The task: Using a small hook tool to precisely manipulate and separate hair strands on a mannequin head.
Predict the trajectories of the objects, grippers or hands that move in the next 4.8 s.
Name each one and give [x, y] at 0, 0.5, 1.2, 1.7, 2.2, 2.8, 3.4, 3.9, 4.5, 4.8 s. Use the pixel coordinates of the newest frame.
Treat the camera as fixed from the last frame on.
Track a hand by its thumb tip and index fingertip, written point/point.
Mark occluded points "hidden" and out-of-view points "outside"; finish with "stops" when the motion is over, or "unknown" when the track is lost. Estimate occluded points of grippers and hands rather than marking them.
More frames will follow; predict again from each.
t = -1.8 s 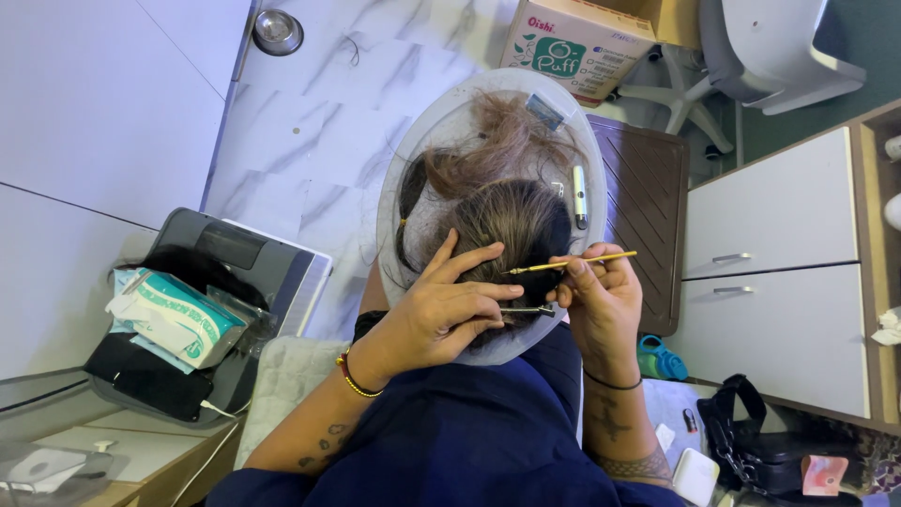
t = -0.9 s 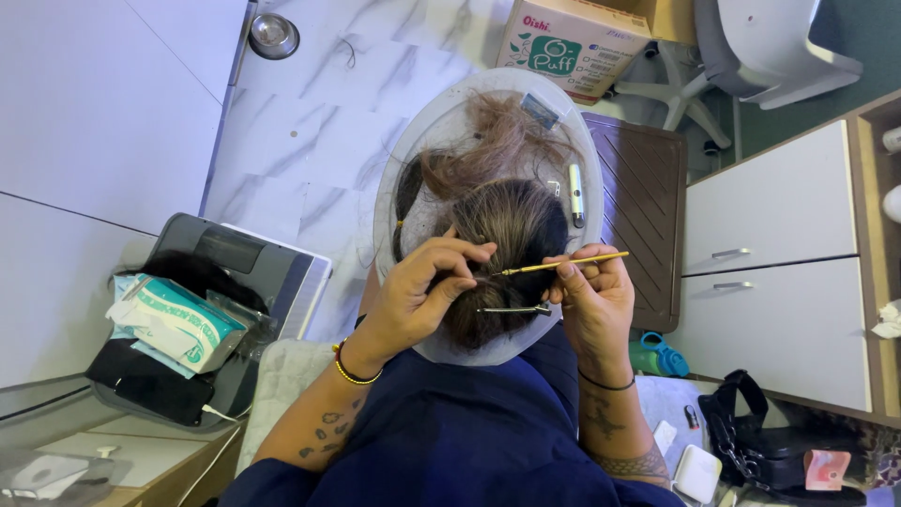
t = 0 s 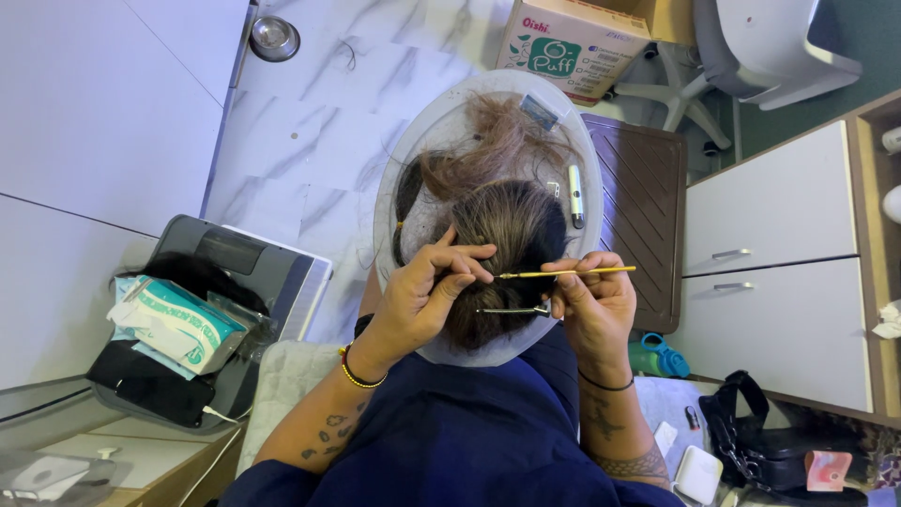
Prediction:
gold-handled hair hook tool: [567, 272] [577, 247] [591, 276] [578, 276] [567, 261] [566, 260] [567, 262] [570, 268] [571, 236] [567, 210]
left hand: [471, 273]/[470, 278] [476, 282]/[470, 287] [505, 321]/[501, 320] [506, 322]/[502, 320] [504, 322]/[499, 320] [484, 275]/[479, 269] [463, 270]/[461, 276] [472, 281]/[471, 285] [473, 285]/[469, 288] [495, 323]/[489, 322]
right hand: [567, 273]/[587, 265] [579, 244]/[599, 242] [601, 269]/[613, 262] [583, 277]/[601, 269] [574, 259]/[586, 253] [566, 261]/[582, 252] [566, 262]/[585, 253] [572, 269]/[591, 261] [573, 233]/[593, 229] [565, 204]/[585, 203]

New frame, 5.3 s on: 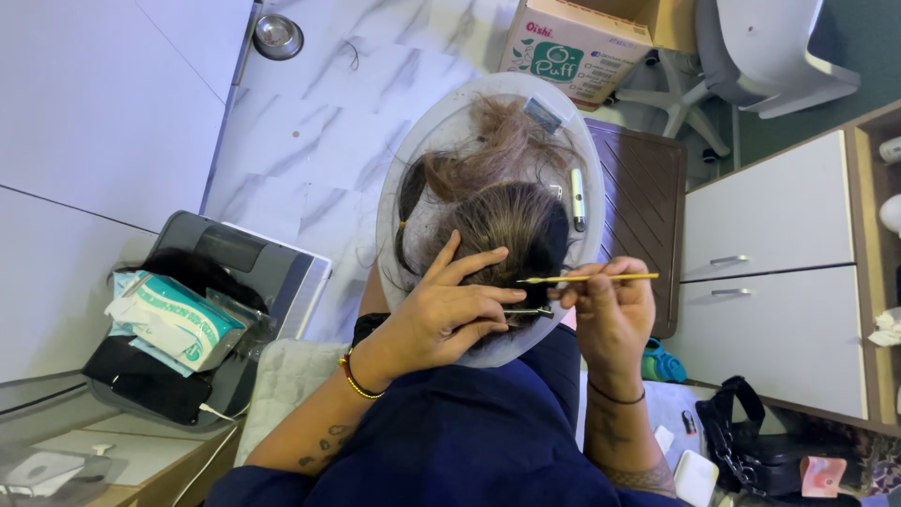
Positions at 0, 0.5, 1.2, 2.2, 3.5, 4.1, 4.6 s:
gold-handled hair hook tool: [590, 277] [579, 279] [569, 264] [578, 265] [627, 215] [579, 279] [575, 270]
left hand: [511, 325]/[504, 323] [509, 328]/[503, 325] [484, 293]/[478, 287] [480, 274]/[478, 280] [513, 321]/[504, 319] stops
right hand: [600, 271]/[611, 268] [580, 281]/[599, 273] [569, 266]/[587, 256] [579, 264]/[597, 258] [619, 211]/[629, 216] [586, 282]/[602, 272] [586, 270]/[596, 262]

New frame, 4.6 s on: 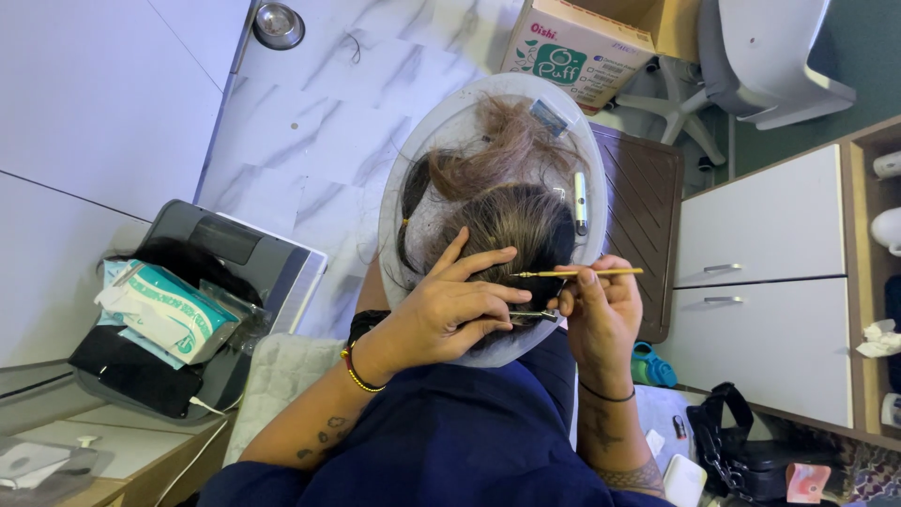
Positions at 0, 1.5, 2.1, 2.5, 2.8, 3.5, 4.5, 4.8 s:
gold-handled hair hook tool: [579, 273] [571, 272] [582, 273] [577, 277] [577, 278] [585, 283] [642, 252] [587, 283]
left hand: [515, 323]/[508, 322] [474, 268]/[472, 273] [484, 271]/[483, 276] [483, 273]/[482, 279] [483, 272]/[481, 278] [486, 273]/[484, 279] [521, 325]/[514, 324] [519, 328]/[513, 328]
right hand: [589, 274]/[600, 266] [573, 272]/[589, 264] [585, 272]/[600, 266] [578, 279]/[597, 272] [577, 280]/[597, 273] [586, 281]/[600, 277] [637, 247]/[644, 249] [591, 283]/[609, 276]

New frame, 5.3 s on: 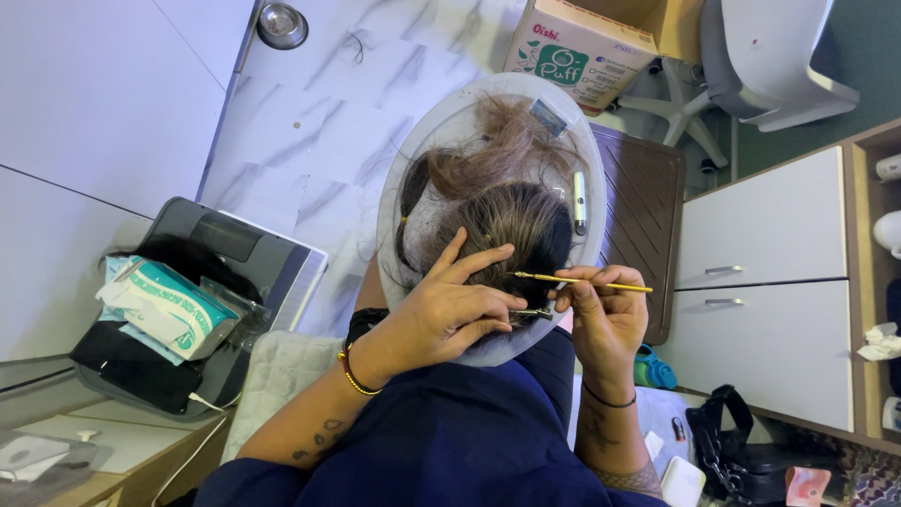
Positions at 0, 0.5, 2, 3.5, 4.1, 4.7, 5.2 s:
gold-handled hair hook tool: [583, 282] [570, 271] [578, 273] [585, 267] [636, 245] [583, 277] [572, 264]
left hand: [514, 327]/[507, 324] [514, 327]/[507, 325] [481, 266]/[478, 272] [485, 275]/[481, 277] [521, 322]/[510, 320] stops
right hand: [585, 284]/[602, 278] [573, 271]/[587, 265] [578, 274]/[598, 267] [587, 263]/[605, 263] [632, 241]/[639, 243] [584, 280]/[608, 272] [579, 264]/[592, 258]

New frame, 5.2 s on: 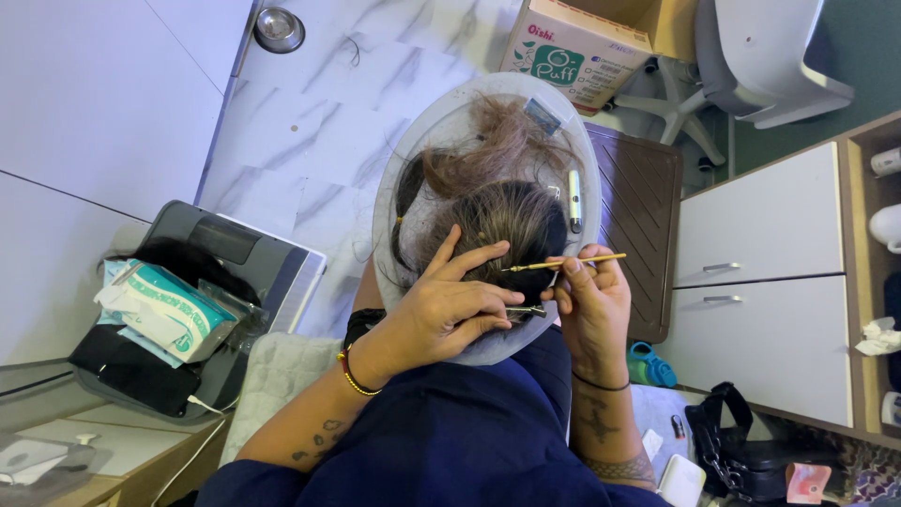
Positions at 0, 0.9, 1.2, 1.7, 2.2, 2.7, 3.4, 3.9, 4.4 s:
gold-handled hair hook tool: [567, 262] [565, 266] [565, 267] [572, 270] [579, 268] [607, 229] [579, 273] [573, 266] [565, 264]
left hand: [515, 324]/[505, 322] [479, 269]/[476, 265] [468, 260]/[466, 266] [482, 271]/[479, 276] [482, 269]/[478, 274] [510, 321]/[504, 319] [517, 325]/[508, 322] [516, 325]/[507, 323] [489, 292]/[482, 288]
right hand: [574, 262]/[588, 255] [566, 267]/[583, 257] [566, 267]/[583, 258] [574, 271]/[593, 263] [584, 267]/[599, 264] [614, 227]/[625, 230] [579, 277]/[600, 269] [577, 269]/[594, 260] [567, 264]/[582, 255]

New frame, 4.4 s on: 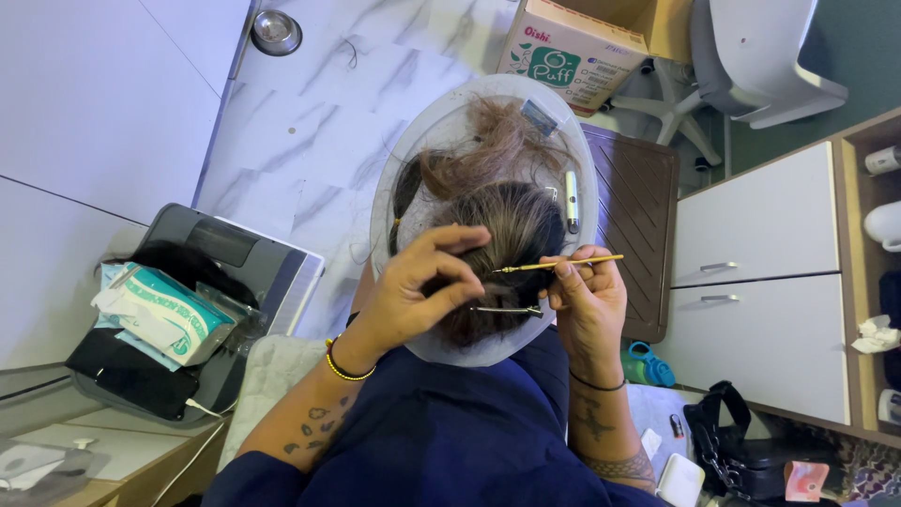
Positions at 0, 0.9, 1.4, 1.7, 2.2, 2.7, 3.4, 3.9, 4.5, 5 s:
gold-handled hair hook tool: [562, 263] [563, 264] [571, 269] [574, 278] [588, 232] [617, 264] [576, 281] [563, 266] [563, 268] [572, 266]
left hand: [486, 292]/[479, 288] [464, 262]/[465, 268] [479, 269]/[478, 276] [479, 268]/[477, 274] [486, 291]/[481, 294] [511, 319]/[501, 317] [506, 320]/[498, 319] [494, 304]/[489, 300] [483, 269]/[478, 268] [478, 266]/[476, 271]
right hand: [564, 263]/[579, 255] [566, 265]/[582, 257] [573, 271]/[591, 265] [586, 272]/[597, 270] [594, 228]/[608, 229] [622, 258]/[624, 259] [581, 281]/[600, 276] [570, 265]/[584, 257] [567, 267]/[581, 259] [574, 266]/[592, 259]

